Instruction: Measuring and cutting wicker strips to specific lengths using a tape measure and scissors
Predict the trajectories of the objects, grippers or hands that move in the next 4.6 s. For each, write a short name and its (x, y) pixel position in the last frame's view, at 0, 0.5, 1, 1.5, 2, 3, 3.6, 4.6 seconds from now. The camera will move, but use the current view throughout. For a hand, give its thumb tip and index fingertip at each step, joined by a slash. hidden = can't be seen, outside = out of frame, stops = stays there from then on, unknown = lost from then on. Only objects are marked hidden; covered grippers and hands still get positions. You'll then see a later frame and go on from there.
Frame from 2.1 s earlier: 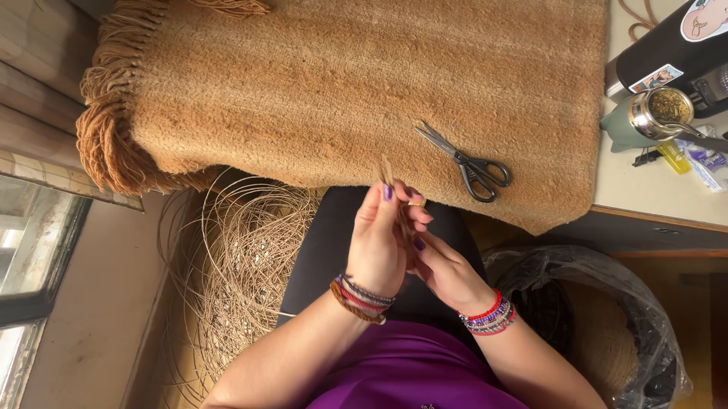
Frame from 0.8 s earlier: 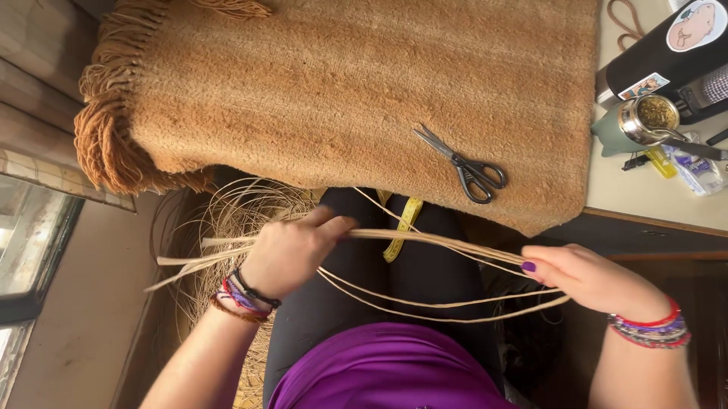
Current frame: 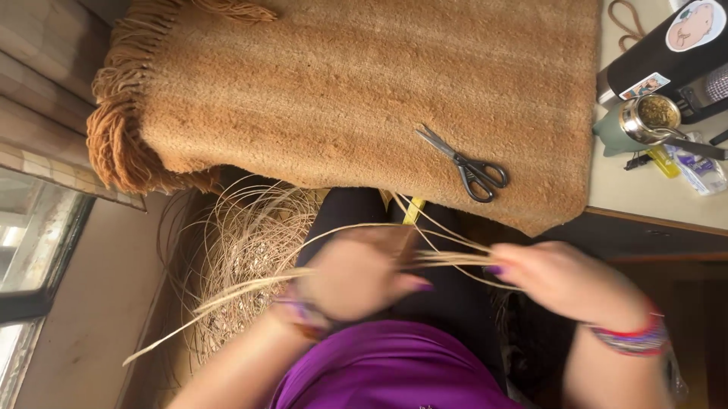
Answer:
bundle of wicker strips: (444, 258) (441, 229) (441, 231) (439, 235) (454, 255) (352, 269) (334, 261) (340, 269)
left hand: (425, 288)/(415, 240) (340, 229)/(340, 224) (350, 229)/(341, 225) (367, 239)/(368, 236) (435, 259)/(424, 257) (451, 275)/(434, 251) (434, 258)/(431, 238) (432, 279)/(436, 241)
right hand: (500, 273)/(501, 274) (550, 258)/(564, 272) (550, 256)/(572, 271) (533, 257)/(544, 266) (483, 266)/(500, 271) (447, 260)/(461, 263) (444, 258)/(454, 263) (452, 258)/(445, 263)

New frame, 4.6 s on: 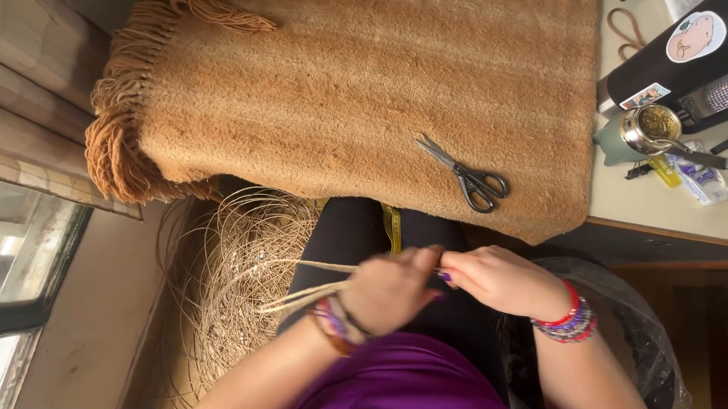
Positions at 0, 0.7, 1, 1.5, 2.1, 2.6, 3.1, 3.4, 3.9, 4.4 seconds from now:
black-handled scissors: (463, 173) (483, 197) (455, 278) (440, 276) (464, 172) (464, 164) stops
bundle of wicker strips: (339, 284) (384, 230) (397, 243) (411, 270) (408, 251) (375, 194) (404, 205) (397, 229) (411, 252) (429, 252)
long single wicker strip: hidden (458, 210) (458, 214) (461, 232) (463, 241) (432, 218) hidden hidden hidden hidden
left hand: (432, 295)/(436, 256) (375, 241)/(379, 253) (386, 254)/(387, 267) (403, 277)/(393, 296) (400, 261)/(399, 284) (379, 202)/(395, 217) (404, 213)/(424, 224) (352, 160)/(384, 184) (403, 277)/(393, 271) (322, 259)/(340, 240)
right hand: (452, 273)/(445, 278) (493, 227)/(500, 198) (459, 316)/(437, 295) (433, 306)/(429, 291) (482, 196)/(478, 173) (425, 249)/(417, 266) (422, 247)/(417, 265) (412, 258)/(410, 283) (457, 272)/(469, 285) (533, 284)/(519, 266)

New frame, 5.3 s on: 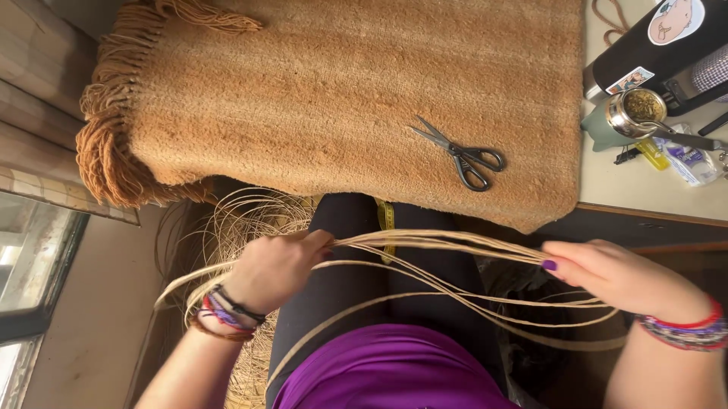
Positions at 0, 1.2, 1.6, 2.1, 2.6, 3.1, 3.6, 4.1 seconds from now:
bundle of wicker strips: (430, 240) (430, 243) (360, 274) (432, 262) (415, 238) (413, 244) (421, 246) (406, 251)
left hand: (329, 251)/(323, 244) (326, 256)/(337, 249) (468, 286)/(441, 267) (401, 286)/(383, 262) (326, 251)/(316, 251) (330, 253)/(315, 254) (346, 259)/(357, 246) (309, 257)/(308, 247)
right hand: (555, 271)/(540, 250) (546, 269)/(543, 266) (467, 276)/(481, 281) (486, 269)/(504, 277) (507, 256)/(515, 262) (509, 258)/(522, 265) (486, 256)/(500, 264) (510, 261)/(520, 274)

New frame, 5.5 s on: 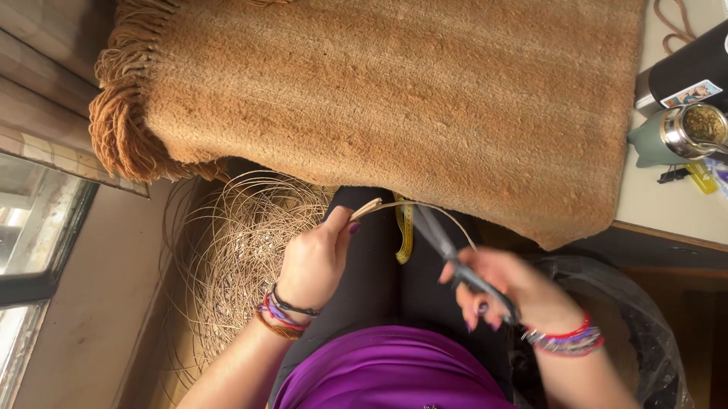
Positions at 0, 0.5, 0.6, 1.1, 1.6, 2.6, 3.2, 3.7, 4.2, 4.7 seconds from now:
black-handled scissors: (457, 267) (429, 257) (431, 257) (430, 260) (442, 270) (509, 148) stops
yellow tape measure: (406, 232) (406, 232) (406, 232) (406, 232) (406, 232) (406, 232) (393, 208) (421, 254) (430, 285) (369, 292)
bundle of wicker strips: (364, 210) (399, 241) (400, 241) (402, 245) (406, 262) (350, 219) hidden hidden hidden hidden
long single wicker strip: (444, 214) (468, 225) (469, 226) (474, 229) (477, 238) (444, 231) (443, 233) (413, 224) (500, 254) (393, 279)
left hand: (352, 228)/(343, 230) (383, 252)/(386, 248) (383, 253)/(387, 251) (389, 255)/(390, 256) (406, 274)/(406, 303) (340, 237)/(336, 233) (408, 240)/(409, 238) (430, 257)/(432, 248) (351, 273)/(342, 278) (346, 282)/(341, 275)
right hand: (467, 275)/(444, 281) (427, 283)/(412, 275) (430, 284)/(413, 277) (426, 288)/(418, 279) (448, 298)/(436, 301) (454, 256)/(437, 254) (454, 257)/(455, 258) (431, 241)/(432, 239) (531, 276)/(528, 265) (436, 294)/(438, 297)

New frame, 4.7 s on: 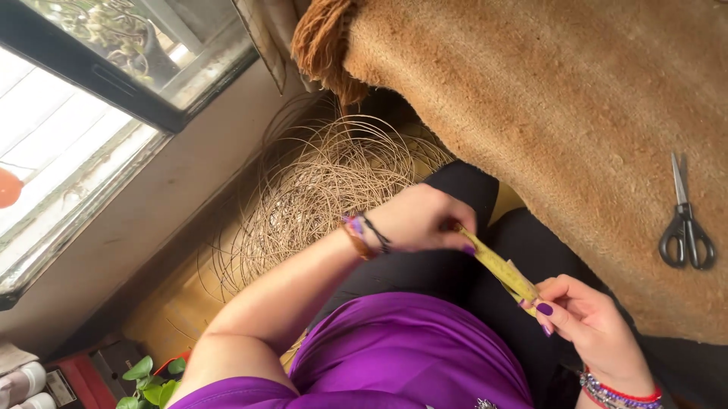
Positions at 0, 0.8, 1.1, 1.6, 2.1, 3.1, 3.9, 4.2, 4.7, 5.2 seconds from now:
yellow tape measure: (499, 268) (510, 254) (502, 239) (542, 298) (529, 286) (550, 313) (583, 327) (576, 325) (574, 322) (531, 303)
long single wicker strip: (512, 270) (506, 249) (495, 238) (437, 249) (509, 281) (518, 307) (542, 322) (533, 318) (530, 314) (498, 296)
left hand: (473, 249)/(467, 241) (486, 216)/(490, 219) (415, 151)/(420, 151) (529, 308)/(522, 301) (417, 214)/(416, 216) (448, 255)/(455, 240) (492, 292)/(486, 292) (469, 278)/(463, 278) (453, 267)/(448, 268) (423, 254)/(417, 254)
right hand: (541, 306)/(540, 311) (530, 286)/(529, 273) (572, 323)/(555, 326) (534, 320)/(522, 323) (615, 368)/(598, 370) (613, 376)/(597, 375) (612, 370)/(601, 368) (610, 370)/(596, 366) (614, 376)/(601, 369) (573, 350)/(568, 344)

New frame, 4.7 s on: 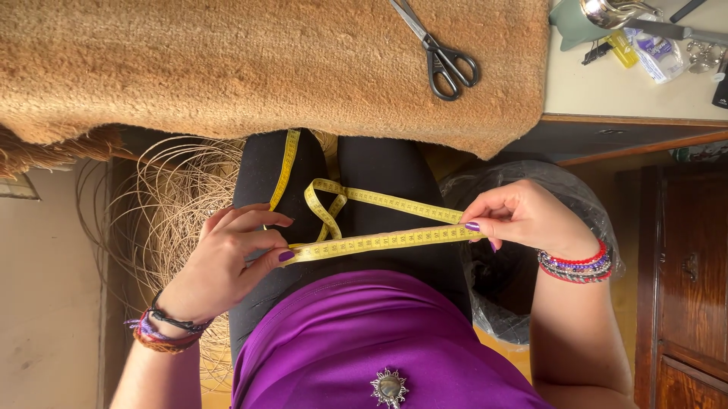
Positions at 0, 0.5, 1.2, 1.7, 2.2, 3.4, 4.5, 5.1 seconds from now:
yellow tape measure: (380, 241) (352, 242) (347, 238) (315, 219) stops
long single wicker strip: (380, 235) (354, 236) (385, 228) (369, 198) (368, 210) (369, 197) (371, 213) (347, 213)
left hand: (285, 254)/(287, 256) (265, 257)/(262, 259) (381, 236)/(385, 243) (370, 212)/(379, 200) (375, 204)/(374, 192) (240, 213)/(247, 197) (319, 234)/(323, 226) (329, 220)/(329, 221)
right hand: (472, 227)/(462, 228) (438, 228)/(432, 227) (393, 229)/(380, 222) (375, 226)/(350, 227) (371, 219)/(354, 236) (495, 207)/(480, 208) (420, 208)/(411, 212) (373, 203)/(363, 213)

